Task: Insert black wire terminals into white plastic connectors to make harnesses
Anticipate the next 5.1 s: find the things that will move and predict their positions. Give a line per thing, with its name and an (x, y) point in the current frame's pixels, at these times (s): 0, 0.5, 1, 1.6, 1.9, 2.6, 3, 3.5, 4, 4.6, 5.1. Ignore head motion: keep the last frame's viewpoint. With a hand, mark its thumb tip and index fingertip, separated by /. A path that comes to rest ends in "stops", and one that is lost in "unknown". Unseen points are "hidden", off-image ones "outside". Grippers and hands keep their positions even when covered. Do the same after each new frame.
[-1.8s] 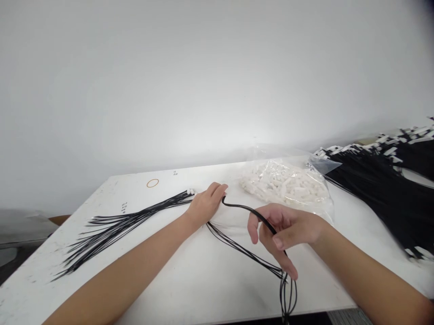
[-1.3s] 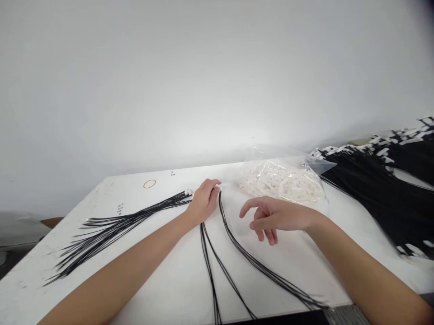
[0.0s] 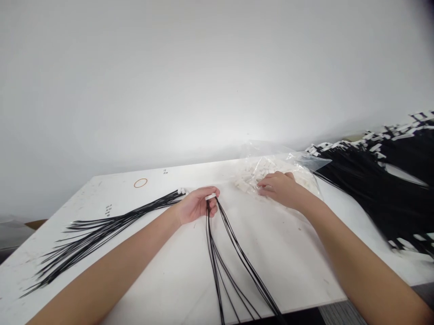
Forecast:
black wire harness with white connector: (224, 253) (227, 253) (229, 255) (239, 257) (241, 259) (237, 256) stops
small white plastic connector: hidden hidden hidden (236, 188) (227, 205) (226, 200) stops
left hand: (215, 192)/(218, 195) (217, 197)/(222, 199) (215, 200)/(221, 203) (218, 210)/(226, 207) (225, 209)/(231, 206) (227, 197)/(226, 207) (227, 197)/(228, 207) (226, 195)/(228, 205) stops
right hand: (261, 189)/(261, 192) (261, 186)/(259, 193) (260, 186)/(257, 190) (245, 192)/(243, 185) (230, 210)/(232, 205) (235, 221)/(228, 225) (235, 220)/(226, 224) (235, 218)/(231, 222) (270, 176)/(262, 188) (297, 155)/(287, 164) (246, 196)/(246, 200)

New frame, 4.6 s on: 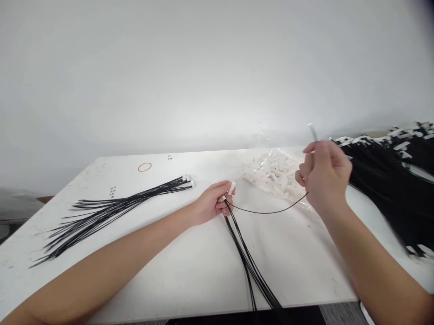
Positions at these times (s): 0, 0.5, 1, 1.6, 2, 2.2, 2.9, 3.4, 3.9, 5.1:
right hand: (322, 146)/(308, 155) (255, 188)/(254, 192) (255, 188)/(255, 193) (253, 189)/(256, 193) (251, 191)/(250, 192) (250, 192)/(250, 194) (251, 192)/(253, 197) (250, 191)/(254, 196) (242, 207)/(235, 210) (296, 154)/(287, 163)

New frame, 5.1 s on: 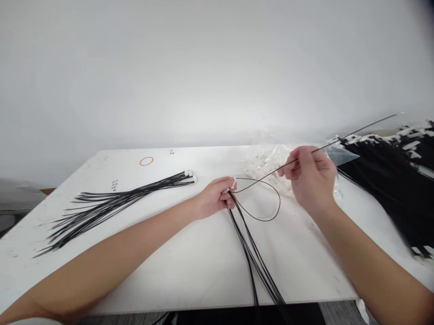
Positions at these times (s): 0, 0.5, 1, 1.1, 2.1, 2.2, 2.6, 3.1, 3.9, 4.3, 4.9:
left hand: (236, 179)/(234, 189) (236, 178)/(236, 186) (237, 177)/(240, 185) (237, 177)/(240, 185) (241, 182)/(240, 192) (241, 182)/(240, 193) (241, 183)/(241, 194) (242, 185)/(240, 195) (242, 184)/(241, 195) (236, 178)/(236, 187) (236, 177)/(236, 186)
right hand: (303, 150)/(294, 159) (353, 133)/(337, 136) (256, 184)/(256, 191) (254, 185)/(256, 192) (255, 186)/(253, 190) (254, 186)/(252, 191) (254, 187)/(252, 192) (255, 187)/(252, 193) (254, 187)/(252, 191) (254, 200)/(250, 202) (244, 195)/(241, 200)

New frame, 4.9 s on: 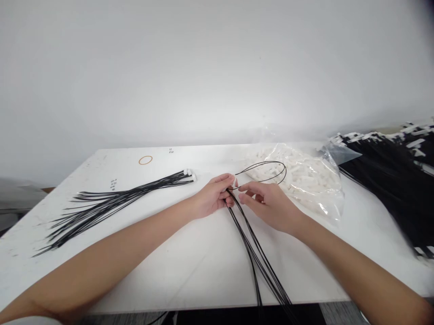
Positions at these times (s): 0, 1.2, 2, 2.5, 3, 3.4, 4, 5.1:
right hand: (243, 194)/(240, 200) (295, 156)/(290, 165) (271, 174)/(271, 173) (262, 180)/(261, 181) (262, 180)/(262, 182) (261, 183)/(262, 185) (262, 181)/(259, 181) (252, 186)/(245, 186)

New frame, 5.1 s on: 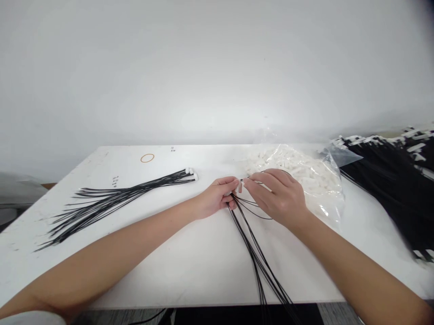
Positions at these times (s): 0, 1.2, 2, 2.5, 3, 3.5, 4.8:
right hand: (255, 186)/(247, 186) (247, 200)/(241, 203) (340, 133)/(324, 134) (266, 185)/(269, 195) (268, 186)/(268, 193) (265, 184)/(260, 182) (256, 212)/(255, 217)

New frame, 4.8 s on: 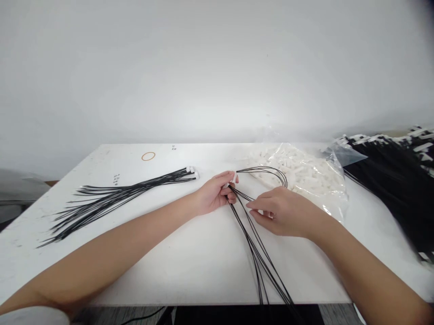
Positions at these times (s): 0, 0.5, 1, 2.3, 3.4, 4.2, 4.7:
right hand: (257, 211)/(256, 216) (251, 200)/(241, 200) (249, 196)/(240, 194) (265, 181)/(261, 182) (257, 182)/(255, 188) stops

